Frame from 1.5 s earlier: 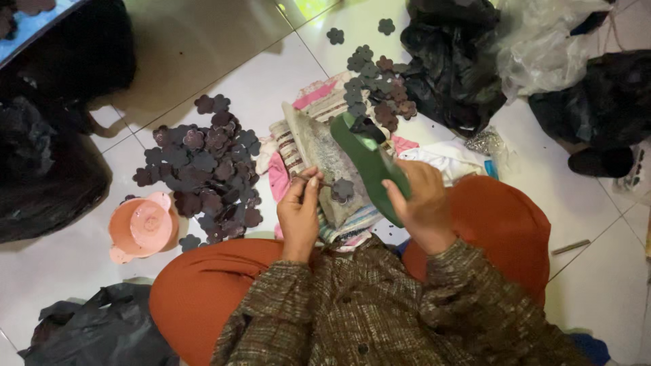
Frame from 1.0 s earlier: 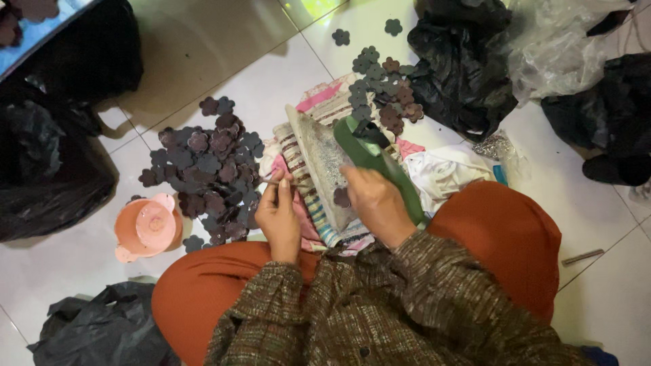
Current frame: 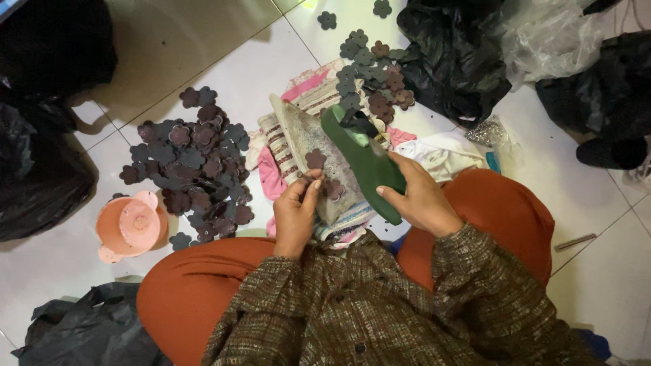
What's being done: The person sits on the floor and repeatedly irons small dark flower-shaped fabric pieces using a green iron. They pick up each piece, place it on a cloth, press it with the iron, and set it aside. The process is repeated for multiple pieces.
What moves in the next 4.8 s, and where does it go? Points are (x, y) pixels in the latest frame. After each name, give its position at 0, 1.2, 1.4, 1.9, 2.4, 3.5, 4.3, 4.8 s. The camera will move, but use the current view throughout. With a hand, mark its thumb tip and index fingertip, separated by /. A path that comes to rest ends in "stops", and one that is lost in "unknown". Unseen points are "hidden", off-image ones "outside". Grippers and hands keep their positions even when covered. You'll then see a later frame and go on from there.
green shoe last (iron-like tool): (364, 163) (379, 147) (559, 249) (360, 207) (355, 212) (356, 162) (366, 165) (366, 165)
thin metal punch: (311, 178) (331, 192) (333, 192) hidden hidden (321, 194) (257, 193) (180, 188)
dark flower-shaped piece: (334, 188) (334, 188) (334, 188) (334, 188) (334, 188) (334, 188) (345, 199) hidden
left hand: (317, 184)/(318, 174) (332, 199)/(337, 187) (331, 199)/(334, 187) (326, 209)/(328, 198) (330, 208)/(325, 207) (323, 200)/(326, 186) (264, 194)/(267, 186) (178, 188)/(178, 176)
right hand: (382, 190)/(393, 154) (383, 216)/(426, 162) (445, 281)/(486, 185) (370, 259)/(395, 196) (368, 265)/(386, 210) (359, 196)/(387, 146) (353, 201)/(355, 181) (383, 138)/(402, 103)

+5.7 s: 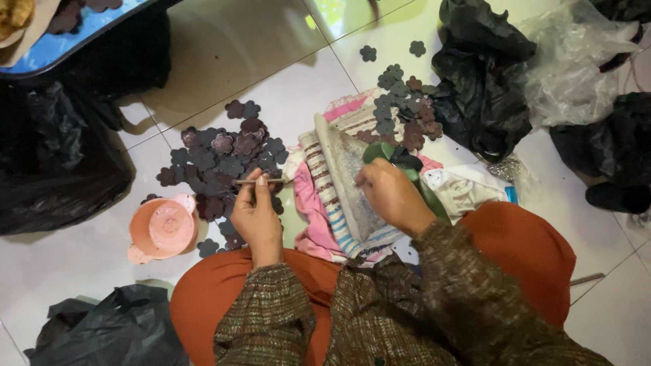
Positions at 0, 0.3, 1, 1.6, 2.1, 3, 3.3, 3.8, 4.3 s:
green shoe last (iron-like tool): (407, 178) (407, 178) (407, 180) (407, 179) (404, 178) (414, 220) (585, 217) (455, 215) (417, 213)
thin metal punch: (260, 181) (301, 189) (358, 194) (366, 196) (388, 199) (384, 200) (383, 201) hidden hidden
dark flower-shaped piece: (360, 183) (368, 200) (379, 200) (379, 200) hidden hidden hidden hidden hidden
left hand: (261, 179)/(260, 169) (304, 187)/(306, 180) (365, 198)/(366, 191) (372, 200)/(372, 192) (383, 204)/(387, 195) (370, 215)/(375, 208) (370, 213)/(379, 200) (375, 207)/(375, 196) (371, 210)/(372, 208)
right hand: (368, 186)/(363, 183) (375, 194)/(366, 181) (415, 218)/(438, 173) (416, 217)/(440, 172) (413, 219)/(440, 170) (425, 268)/(452, 212) (480, 274)/(513, 219) (452, 284)/(474, 230) (425, 275)/(449, 224)

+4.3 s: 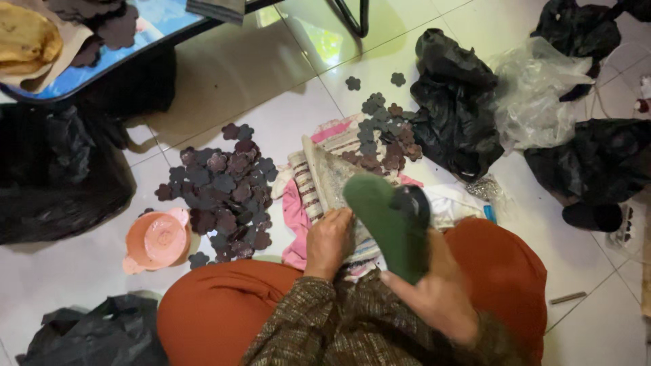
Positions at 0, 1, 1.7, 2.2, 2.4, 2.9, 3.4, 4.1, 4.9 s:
green shoe last (iron-like tool): (389, 224) (382, 203) stops
thin metal punch: hidden (345, 221) (203, 215) (169, 215) (170, 213) (174, 210) (180, 209) (185, 207) (294, 204)
dark flower-shaped piece: hidden (363, 214) (390, 198) hidden hidden hidden hidden hidden hidden
dark flower-shaped piece: hidden hidden hidden hidden hidden (258, 231) (291, 238) (281, 223) (351, 220)
left hand: (348, 221)/(348, 219) (354, 222)/(354, 214) (206, 213)/(204, 203) (162, 215)/(169, 204) (164, 211)/(170, 201) (168, 209)/(175, 199) (174, 208)/(182, 198) (179, 205)/(185, 197) (306, 208)/(307, 201)
right hand: (389, 276)/(412, 231) (378, 222)/(383, 196) (399, 200)/(401, 175) (258, 240)/(255, 224) (247, 241)/(244, 221) (254, 233)/(252, 218) (290, 232)/(286, 221) (272, 228)/(276, 211) (364, 210)/(362, 195)

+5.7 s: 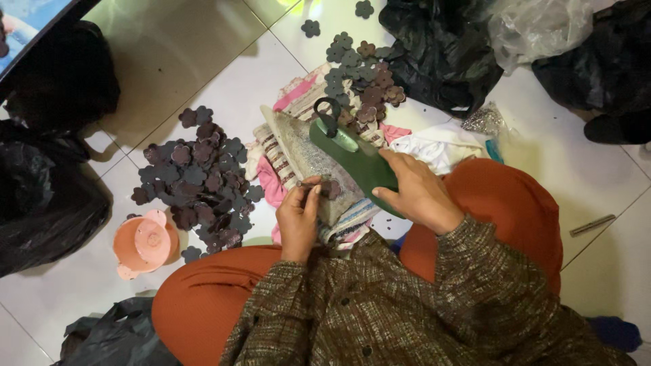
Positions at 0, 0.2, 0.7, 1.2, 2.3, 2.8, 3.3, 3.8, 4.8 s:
green shoe last (iron-like tool): (356, 163) (357, 162) (346, 153) (502, 248) (354, 210) (361, 206) (324, 177) (340, 178) (340, 178)
thin metal punch: (310, 184) (317, 184) (333, 188) (326, 192) hidden hidden (304, 195) (296, 203) (297, 208)
dark flower-shaped piece: (331, 189) (331, 189) hidden hidden hidden hidden hidden (340, 195) (334, 205)
left hand: (317, 188)/(317, 180) (319, 190)/(318, 181) (330, 192)/(333, 182) (323, 200)/(325, 192) (319, 204)/(318, 192) (318, 203)/(318, 194) (308, 200)/(308, 191) (310, 204)/(311, 199) (307, 218)/(310, 202)
right hand: (376, 192)/(384, 149) (378, 193)/(385, 149) (360, 195)/(377, 140) (389, 268)/(391, 223) (361, 268)/(373, 217) (353, 257)/(365, 196) (340, 204)/(354, 153) (338, 200)/(339, 178) (329, 215)/(328, 203)

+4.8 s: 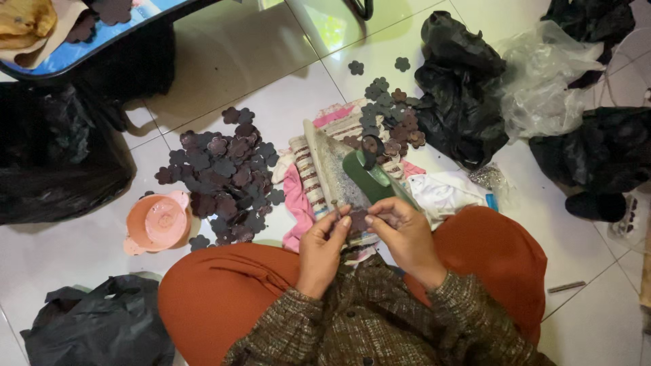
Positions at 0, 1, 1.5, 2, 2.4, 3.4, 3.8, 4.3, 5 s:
thin metal punch: (338, 210) (339, 215) (328, 204) (338, 207) (341, 207) (226, 174) (197, 174) (143, 182) (146, 162)
dark flower-shaped piece: (357, 220) (358, 221) (341, 210) (356, 214) (355, 212) hidden hidden hidden hidden
left hand: (346, 220)/(349, 207) (347, 222)/(345, 209) (334, 214)/(329, 205) (343, 215)/(342, 205) (346, 214)/(346, 205) (219, 165)/(220, 157) (189, 167)/(188, 157) (135, 178)/(134, 168) (149, 161)/(150, 152)
right hand: (369, 220)/(369, 210) (372, 220)/(375, 214) (382, 218)/(380, 232) (362, 214)/(364, 206) (364, 214)/(366, 206) (375, 206)/(400, 167) (367, 204)/(388, 166) (252, 176)/(250, 166) (177, 135)/(183, 117)

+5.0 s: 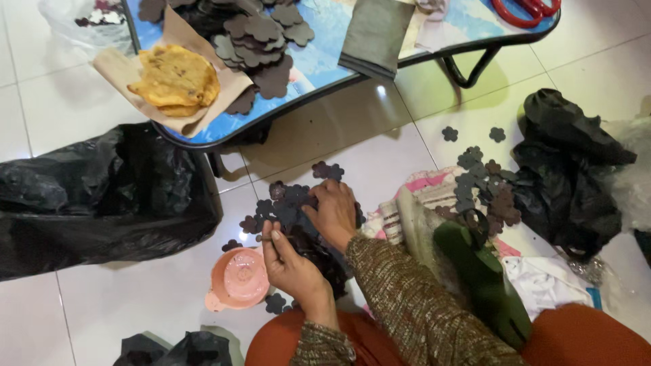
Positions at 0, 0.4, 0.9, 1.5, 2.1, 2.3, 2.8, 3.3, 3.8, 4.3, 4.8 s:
green shoe last (iron-like tool): (482, 281) (482, 281) (482, 281) (482, 281) (482, 281) (482, 281) (482, 281) (473, 264) (462, 260) (479, 250) (467, 252)
thin metal punch: (269, 234) (299, 230) (337, 226) (379, 256) (420, 285) (409, 283) (449, 259) (464, 267) (459, 275) (455, 282) (461, 287)
dark flower-shaped piece: hidden (380, 245) (406, 296) (408, 293) (415, 304) (435, 296) (442, 296) stops
dark flower-shaped piece: hidden hidden hidden hidden hidden (408, 292) (427, 273) (446, 253) stops
left hand: (274, 235)/(271, 221) (288, 232)/(284, 217) (340, 231)/(337, 217) (357, 231)/(355, 218) (421, 300)/(423, 300) (417, 290)/(418, 285) (447, 269)/(451, 260) (445, 271)/(463, 256) (463, 285)/(468, 270) (468, 291)/(464, 279) (469, 294)/(466, 284)
right hand: (298, 204)/(306, 186) (390, 252)/(392, 241) (436, 309)/(428, 288) (439, 308)/(438, 299) (446, 309)/(443, 302) (462, 304)/(459, 293) (471, 300)/(473, 287) (527, 295)/(537, 282) (508, 304)/(537, 261) (527, 304)/(554, 272) (518, 306)/(548, 269)

